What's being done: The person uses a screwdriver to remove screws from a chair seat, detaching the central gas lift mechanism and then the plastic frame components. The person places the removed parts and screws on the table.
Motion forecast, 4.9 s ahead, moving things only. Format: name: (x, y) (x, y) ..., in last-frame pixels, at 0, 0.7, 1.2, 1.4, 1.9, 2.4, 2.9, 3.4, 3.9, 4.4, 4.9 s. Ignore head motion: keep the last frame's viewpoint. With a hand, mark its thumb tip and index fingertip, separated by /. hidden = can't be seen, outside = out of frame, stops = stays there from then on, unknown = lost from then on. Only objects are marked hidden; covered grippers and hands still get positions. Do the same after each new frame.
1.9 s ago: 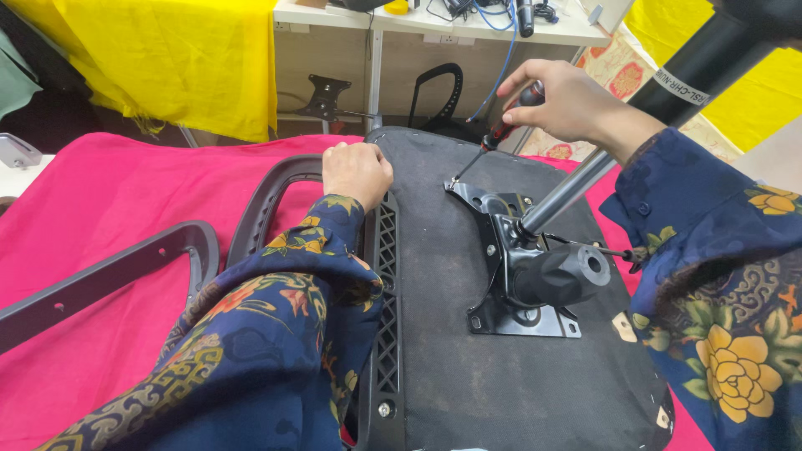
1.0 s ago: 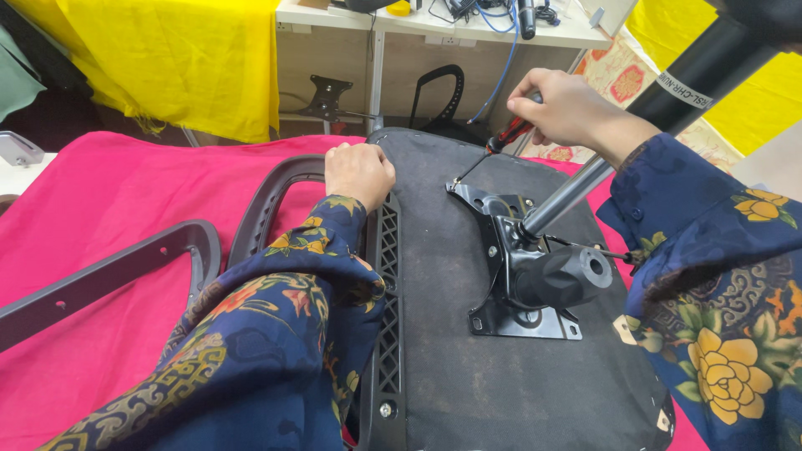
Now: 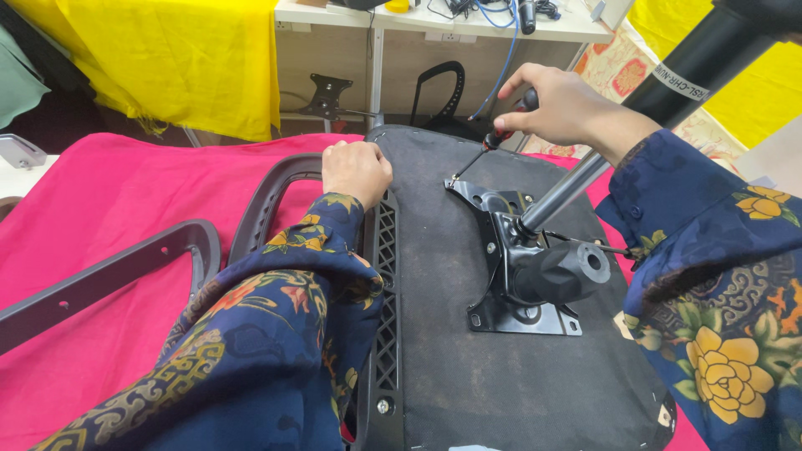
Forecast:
red and black screwdriver: (497, 135) (504, 139) (508, 175) (499, 204) (460, 270) (450, 270) (451, 272) (454, 272) (451, 271) (458, 268) (470, 266)
left hand: (381, 161)/(377, 165) (383, 161)/(378, 165) (380, 167)/(374, 166) (421, 188)/(419, 171) (446, 193)/(454, 176) (449, 191)/(455, 185) (453, 192)/(453, 188) (457, 192)/(460, 187) (458, 191)/(446, 187) (457, 192)/(458, 187) (459, 194)/(449, 189)
right hand: (503, 123)/(508, 99) (506, 105)/(525, 120) (527, 186)/(517, 150) (505, 220)/(505, 188) (461, 295)/(462, 260) (458, 297)/(449, 263) (459, 296)/(450, 264) (461, 295)/(452, 263) (459, 294)/(451, 263) (466, 291)/(459, 262) (476, 296)/(476, 262)

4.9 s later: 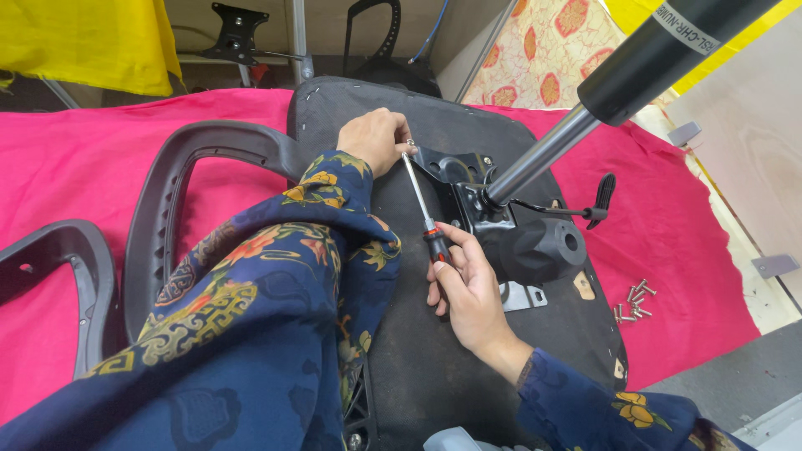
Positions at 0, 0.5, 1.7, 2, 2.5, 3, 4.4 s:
left hand: (412, 151)/(400, 146) (410, 153)/(403, 145) (408, 154)/(412, 147) (410, 155)/(399, 147) (408, 155)/(410, 147) (410, 154)/(414, 139) (415, 150)/(413, 136)

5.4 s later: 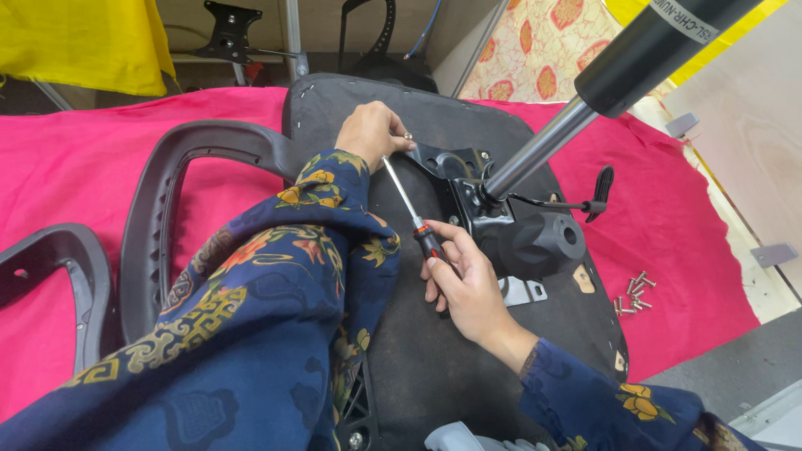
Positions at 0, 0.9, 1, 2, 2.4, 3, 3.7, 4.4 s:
red and black screwdriver: (422, 231) (439, 226) (449, 223) (574, 287) (662, 280) (619, 263) (586, 200) (547, 137)
silver screw: (409, 137) (408, 128) (412, 132) (505, 299) (603, 276) (596, 281) (602, 267) (602, 267)
left hand: (411, 147)/(403, 140) (403, 112)/(401, 101) (405, 119)/(404, 113) (458, 281)/(443, 262) (431, 291)/(428, 269) (396, 278)/(412, 255) (404, 279)/(397, 257) (390, 264)/(391, 242)
right hand: (435, 260)/(425, 225) (426, 251)/(426, 251) (429, 248)/(432, 252) (521, 312)/(548, 299) (608, 286)/(634, 287) (602, 281)/(611, 277) (599, 225)/(581, 200) (559, 131)/(556, 124)

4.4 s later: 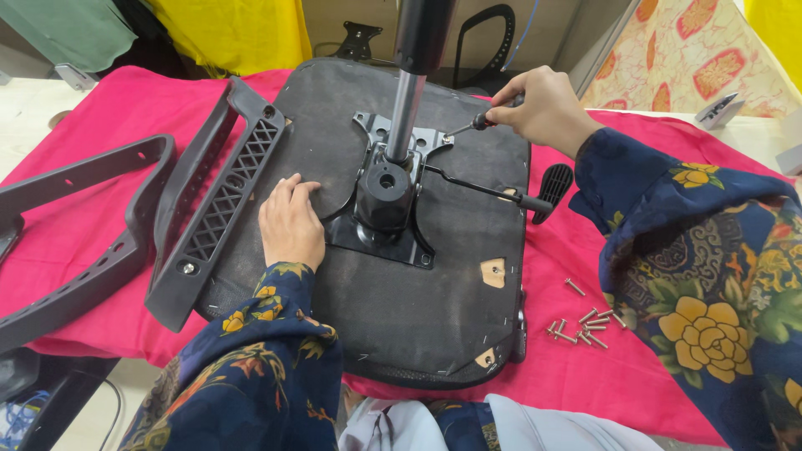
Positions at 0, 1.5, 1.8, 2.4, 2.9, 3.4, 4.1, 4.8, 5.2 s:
red and black screwdriver: (484, 120) (474, 94) (468, 97) (469, 94) (469, 96) (469, 102) (472, 95) (466, 89) (470, 89)
left hand: (306, 202)/(314, 186) (337, 183)/(320, 162) stops
right hand: (491, 115)/(496, 109) (477, 75)/(488, 79) (472, 88)/(477, 88) (463, 84)/(490, 88) (475, 93)/(476, 84) (473, 92)/(483, 87) (472, 80)/(480, 86) (480, 87)/(460, 84) (468, 60)/(482, 64)

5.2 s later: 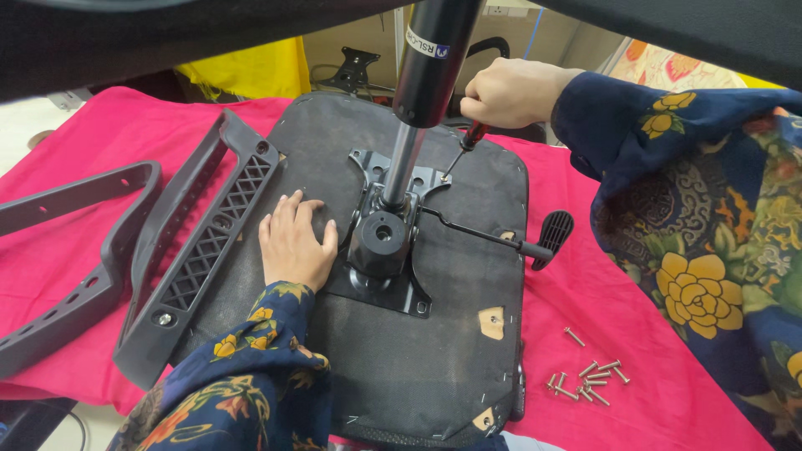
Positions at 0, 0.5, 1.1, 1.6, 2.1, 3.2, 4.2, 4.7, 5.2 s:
left hand: (331, 224)/(316, 204) (329, 223)/(317, 203) (329, 223)/(316, 204) (327, 224)/(315, 204) (327, 224)/(315, 204) (328, 224)/(316, 204) (326, 224)/(313, 204) (325, 224)/(313, 203) (324, 224)/(300, 196)
right hand: (469, 112)/(482, 115) (484, 139)/(471, 132) (473, 120)/(470, 113) (469, 116)/(492, 113) (457, 114)/(489, 113) (451, 130)/(458, 112) (461, 130)/(459, 112) (462, 128)/(460, 112) (464, 126)/(472, 117)

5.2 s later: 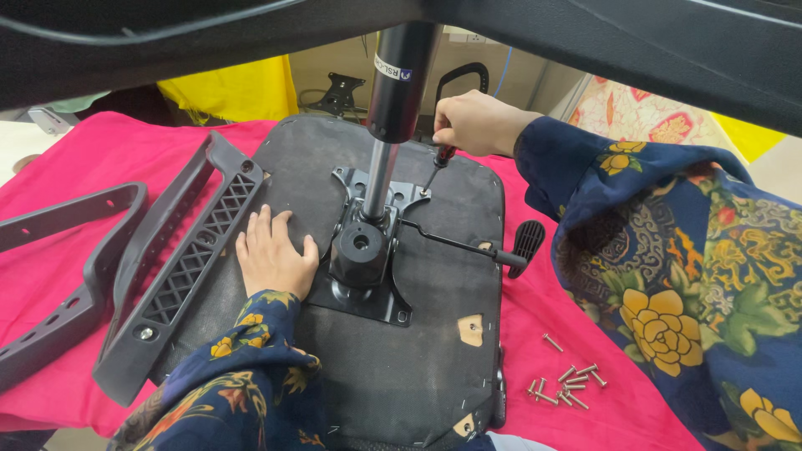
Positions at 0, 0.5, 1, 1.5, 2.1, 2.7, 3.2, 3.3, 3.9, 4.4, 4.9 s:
right hand: (438, 142)/(446, 133) (429, 150)/(439, 129) (439, 144)/(433, 127) (436, 143)/(440, 131) (430, 146)/(429, 132) (429, 139)/(435, 128) (433, 134)/(445, 127) (435, 136)/(440, 131) (423, 133)/(440, 128) (440, 144)/(436, 126) (451, 147)/(445, 129)

